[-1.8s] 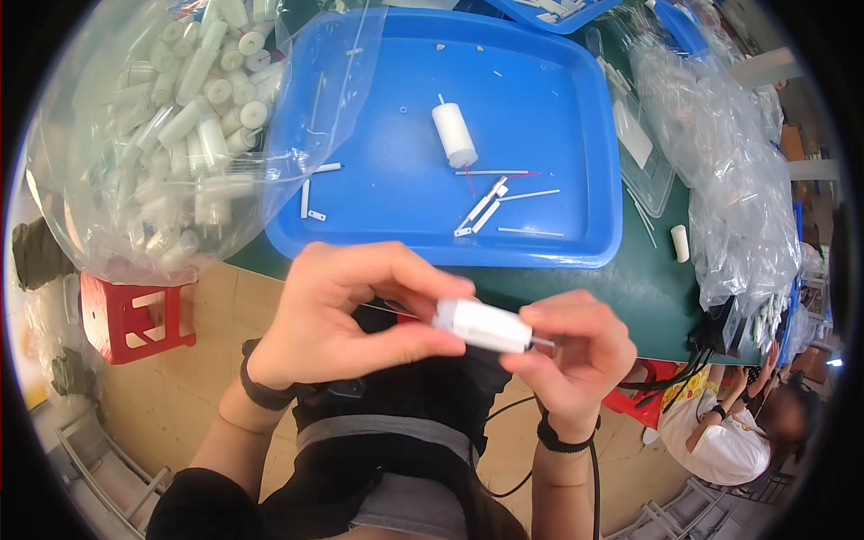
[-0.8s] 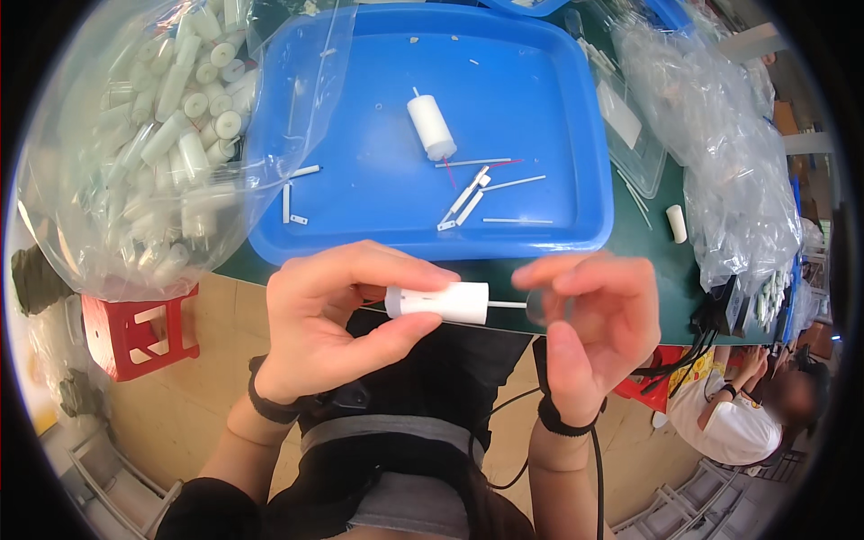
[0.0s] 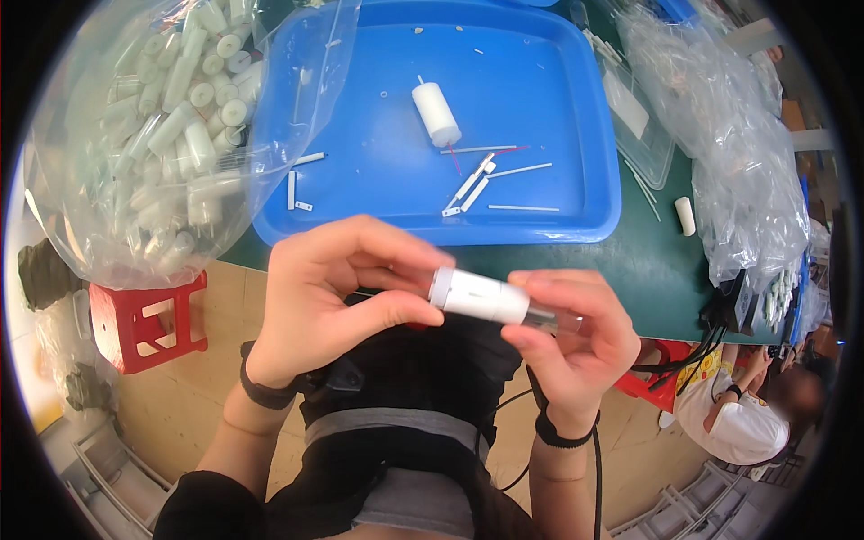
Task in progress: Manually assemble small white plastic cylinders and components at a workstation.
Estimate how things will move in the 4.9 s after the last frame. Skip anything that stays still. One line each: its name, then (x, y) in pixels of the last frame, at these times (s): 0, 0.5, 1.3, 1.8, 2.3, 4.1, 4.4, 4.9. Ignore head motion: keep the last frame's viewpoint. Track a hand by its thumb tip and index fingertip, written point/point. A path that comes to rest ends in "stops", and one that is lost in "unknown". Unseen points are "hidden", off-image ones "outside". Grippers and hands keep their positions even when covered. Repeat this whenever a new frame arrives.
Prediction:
white cylinder assembly with cap and wires: (479, 297) (484, 377) (477, 417) (476, 332) (470, 334) (453, 361) (446, 357) (400, 291)
clear plastic tube: (540, 315) (505, 382) (489, 421) (473, 340) (465, 345) (462, 370) (454, 363) (406, 297)
left hand: (446, 305)/(442, 266) (442, 377)/(454, 346) (433, 424)/(441, 402) (452, 349)/(464, 304) (459, 324)/(480, 319) (436, 382)/(445, 317) (423, 383)/(403, 321) (387, 313)/(358, 252)
right hand: (501, 323)/(531, 281) (461, 389)/(482, 367) (461, 418)/(457, 424) (480, 336)/(447, 333) (483, 333)/(435, 338) (447, 388)/(495, 342) (482, 383)/(500, 348) (445, 321)/(440, 308)

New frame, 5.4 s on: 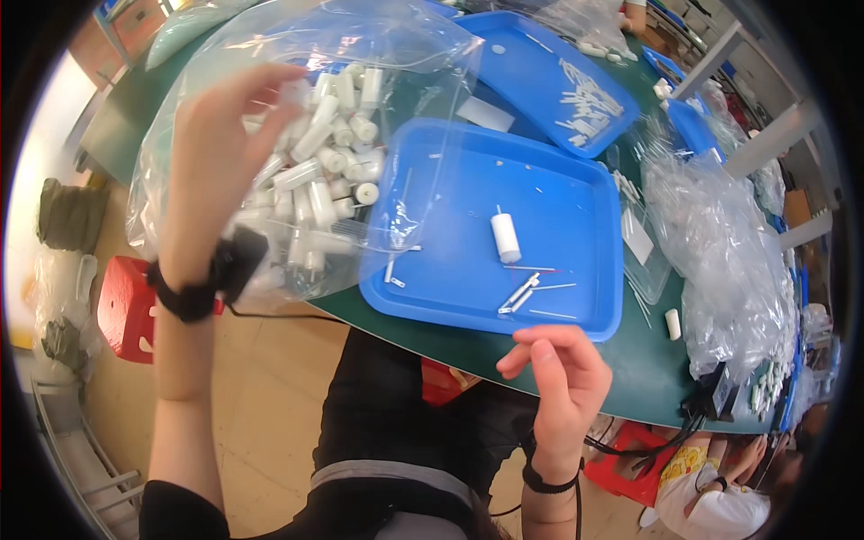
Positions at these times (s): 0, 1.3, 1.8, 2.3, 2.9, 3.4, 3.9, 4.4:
white cylinder assembly with cap and wires: (505, 238) (472, 244) (531, 313) (531, 352) (525, 355) (532, 384) (519, 397) (505, 412)
clear plastic tube: hidden hidden (617, 339) (586, 370) (560, 378) (544, 390) (528, 403) (512, 418)
left hand: (282, 112)/(289, 75) (471, 276)/(483, 217) (511, 329)/(535, 289) (512, 367)/(527, 337) (507, 376)/(518, 343) (498, 393)/(515, 366) (484, 409)/(500, 372) (474, 419)/(489, 384)
right hand: (533, 343)/(518, 332) (625, 214)/(637, 202) (591, 350)/(618, 305) (562, 387)/(592, 356) (535, 385)/(560, 356) (512, 392)/(537, 365) (502, 407)/(520, 386) (488, 415)/(507, 392)

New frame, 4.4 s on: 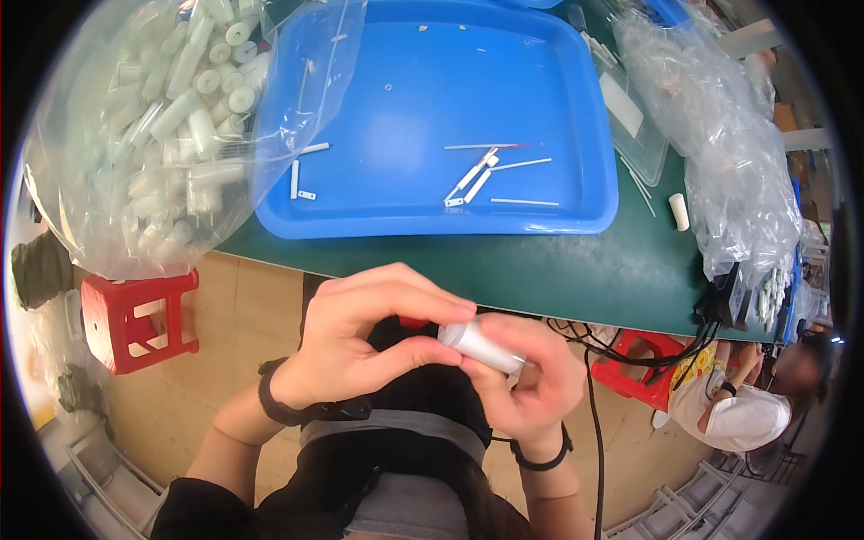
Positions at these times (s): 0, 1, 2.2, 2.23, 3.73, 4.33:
white cylinder assembly with cap and wires: (482, 348) (453, 328) (457, 326) (457, 326) (467, 331) (469, 343)
clear plastic tube: (494, 354) (447, 338) (453, 340) (453, 341) (471, 347) (472, 356)
left hand: (444, 359)/(454, 312) (440, 322)/(458, 309) (453, 319)/(465, 318) (451, 318)/(463, 318) (470, 332)/(487, 308) (463, 335)/(485, 318)
right hand: (463, 352)/(482, 319) (459, 331)/(428, 309) (477, 315)/(434, 322) (477, 315)/(433, 323) (448, 330)/(464, 318) (450, 341)/(474, 315)

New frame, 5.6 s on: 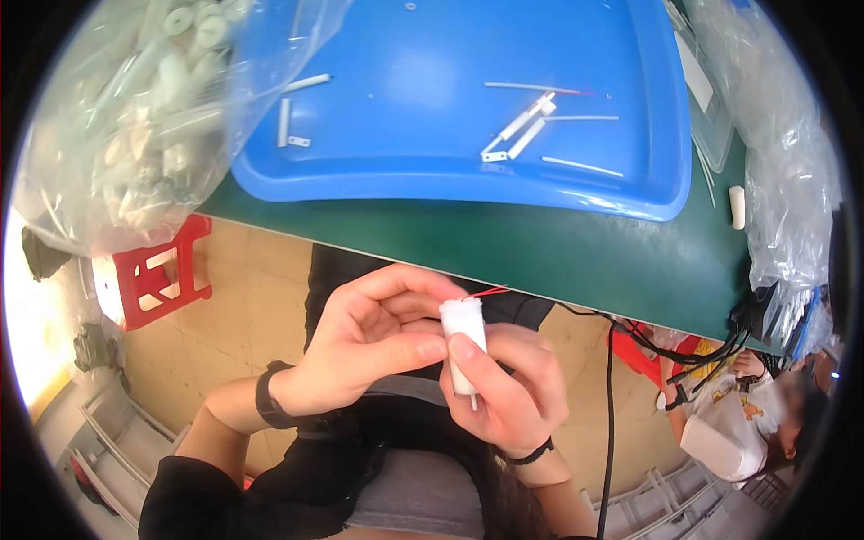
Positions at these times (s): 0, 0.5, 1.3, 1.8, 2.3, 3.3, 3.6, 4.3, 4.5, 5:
white cylinder assembly with cap and wires: (466, 344) (422, 330) (129, 56) hidden hidden hidden hidden hidden hidden hidden
clear plastic tube: (468, 360) (438, 343) (135, 62) hidden hidden hidden hidden hidden hidden hidden
thin white rod: (532, 88) (532, 88) (532, 88) (523, 94) (620, 41) (611, 79) stops
thin metal core with white sleeve and red wires: (521, 121) (521, 121) (521, 121) (521, 121) (521, 121) (520, 86) (509, 78) (483, 144) (469, 159) (541, 188)
round translucent end cap: hidden hidden hidden hidden hidden hidden hidden (648, 220) (629, 218) (602, 204)
left hand: (435, 346)/(453, 286) (393, 355)/(374, 265) (109, 72)/(114, 27) unknown
right hand: (456, 349)/(460, 337) (453, 373)/(484, 353) (721, 195)/(727, 157) (576, 100)/(571, 94) (648, 96)/(660, 78) outside unknown

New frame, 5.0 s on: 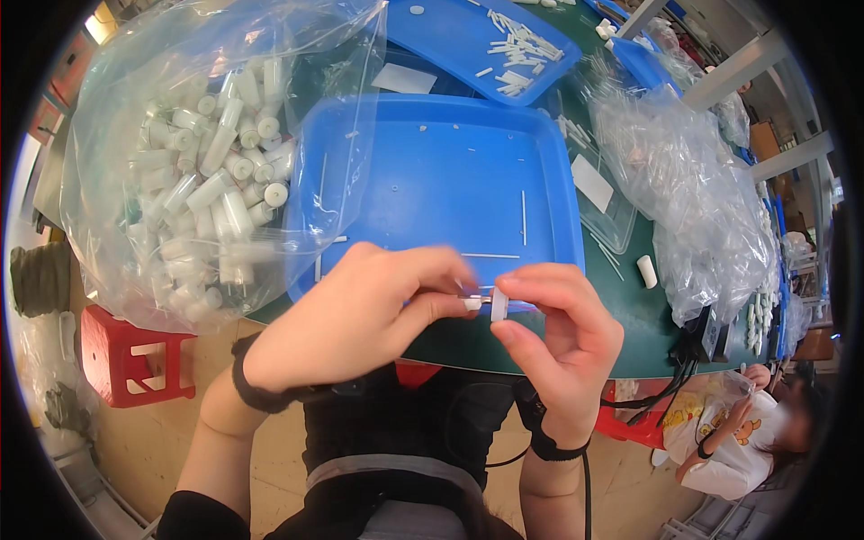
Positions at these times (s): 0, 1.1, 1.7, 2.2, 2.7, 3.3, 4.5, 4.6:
thin metal core with white sleeve and red wires: (473, 302) (449, 326) (406, 330) (379, 317) (400, 274) (370, 276) (403, 262) (412, 262)
round translucent end cap: (499, 305) (468, 321) (411, 314) (371, 274) (396, 236) (365, 235) (375, 222) (381, 225)
white cotton cylinder: hidden hidden hidden hidden (757, 338) (750, 325) (767, 312) (755, 314)
left hand: (449, 307)/(471, 289) (431, 342)/(451, 324) (402, 336)/(397, 277) (376, 301)/(378, 261) (402, 262)/(406, 225) (367, 256)/(368, 218) (362, 225)/(379, 198) (368, 227)/(389, 195)
right hand: (498, 323)/(509, 283) (585, 291)/(586, 217) (577, 94)/(589, 88) (606, 67)/(620, 69) (587, 255)/(604, 238) (735, 322)/(735, 318) (778, 316)/(770, 315) (759, 320)/(754, 311)

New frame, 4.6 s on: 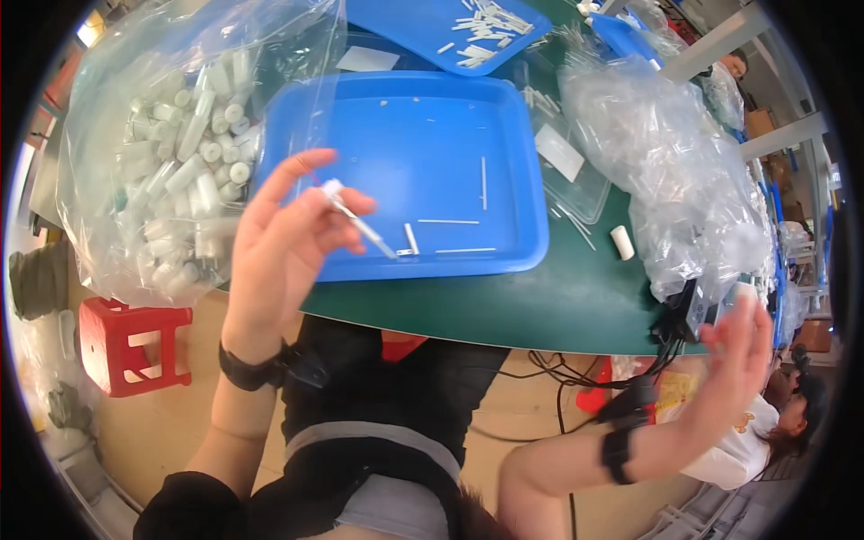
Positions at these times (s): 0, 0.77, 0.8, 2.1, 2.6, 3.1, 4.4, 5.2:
thin metal core with white sleeve and red wires: (362, 225) (392, 269) (394, 270) (399, 333) (420, 342) (417, 328) (427, 314) (419, 324)
round translucent end cap: (331, 190) (355, 247) (355, 248) (390, 325) (388, 337) (378, 324) (381, 312) (384, 313)
white cotton cylinder: (745, 293) (437, 292) (438, 294) (418, 323) (408, 333) (407, 320) (407, 301) (404, 310)
white cotton cylinder: (622, 243) (622, 243) (622, 243) (622, 243) (622, 243) (612, 274) (602, 222) (602, 222)
clear plastic tube: hidden hidden hidden hidden hidden hidden (513, 323) (442, 331)
left hand: (316, 192)/(340, 163) (339, 253)/(362, 215) (341, 252)/(362, 216) (383, 336)/(385, 315) (398, 363)/(404, 337) (398, 348)/(399, 314) (411, 327)/(415, 302) (408, 325)/(420, 300)
right hand: (751, 301)/(747, 292) (445, 317)/(455, 275) (445, 319)/(455, 277) (438, 357)/(461, 321) (601, 261)/(610, 230) (609, 268)/(626, 247) (518, 340)/(516, 318) (466, 351)/(464, 315)

